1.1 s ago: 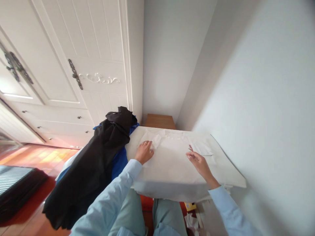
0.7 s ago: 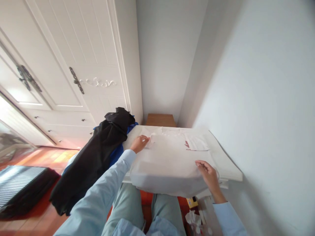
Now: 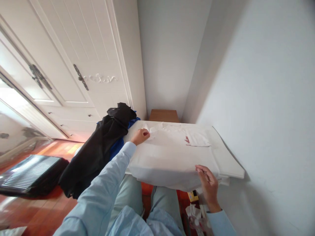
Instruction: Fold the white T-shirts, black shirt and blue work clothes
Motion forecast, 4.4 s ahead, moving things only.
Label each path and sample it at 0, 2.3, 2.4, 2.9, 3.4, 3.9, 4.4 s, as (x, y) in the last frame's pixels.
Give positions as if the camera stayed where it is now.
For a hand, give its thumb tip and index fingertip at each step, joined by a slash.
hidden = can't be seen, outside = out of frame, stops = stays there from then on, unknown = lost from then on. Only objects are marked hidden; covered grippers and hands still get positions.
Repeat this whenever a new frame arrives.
white T-shirt: (172, 157) (168, 175) (168, 178) (163, 171) (171, 140) (172, 142) (170, 144)
left hand: (148, 133)/(147, 134) (127, 194)/(127, 194) (125, 192)/(126, 192) (105, 176)/(109, 170) (136, 116)/(138, 112) (143, 121)/(143, 119) (156, 137)/(157, 132)
right hand: (198, 169)/(196, 167) (234, 227)/(232, 214) (240, 230)/(237, 218) (269, 220)/(255, 196) (224, 119)/(222, 115) (198, 125)/(202, 123) (183, 137)/(183, 131)

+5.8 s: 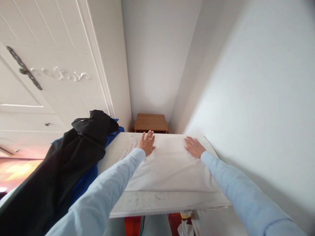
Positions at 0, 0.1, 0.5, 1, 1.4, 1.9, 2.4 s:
white T-shirt: (170, 162) (171, 163) (166, 165) (167, 165) (163, 166) (188, 167) (191, 170)
left hand: (157, 145)/(156, 137) (162, 148)/(161, 138) (147, 177)/(143, 162) (141, 171)/(142, 158) (152, 187)/(149, 171) (182, 204)/(182, 181) (183, 191)/(181, 184)
right hand: (184, 146)/(184, 139) (181, 149)/(180, 140) (203, 182)/(198, 167) (202, 190)/(201, 180) (160, 156)/(159, 146) (186, 149)/(191, 148) (185, 144)/(190, 145)

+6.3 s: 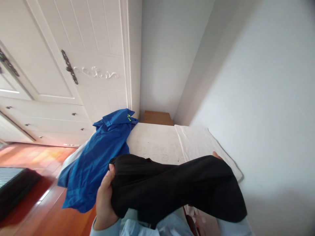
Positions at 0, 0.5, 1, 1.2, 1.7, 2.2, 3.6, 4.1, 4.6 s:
black collared shirt: (175, 187) (173, 185) (170, 185) (172, 180) (178, 165) (192, 198) (148, 193) (140, 173) (163, 164)
left hand: (117, 164)/(121, 161) (124, 150)/(122, 156) (178, 152)/(176, 163) (159, 159)/(158, 147) (133, 167)/(137, 159) (123, 151)/(137, 135) (137, 128)/(147, 123) (133, 95)/(135, 94) (56, 105)/(56, 118)

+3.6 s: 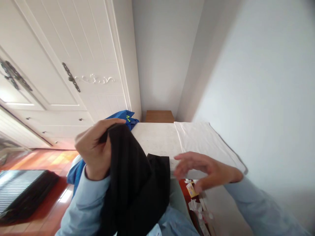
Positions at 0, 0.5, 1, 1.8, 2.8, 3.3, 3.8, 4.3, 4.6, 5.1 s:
black collared shirt: (135, 187) (126, 167) (154, 160) (161, 155) stops
left hand: (115, 128)/(124, 123) (99, 100)/(104, 98) (49, 114)/(51, 125) unknown

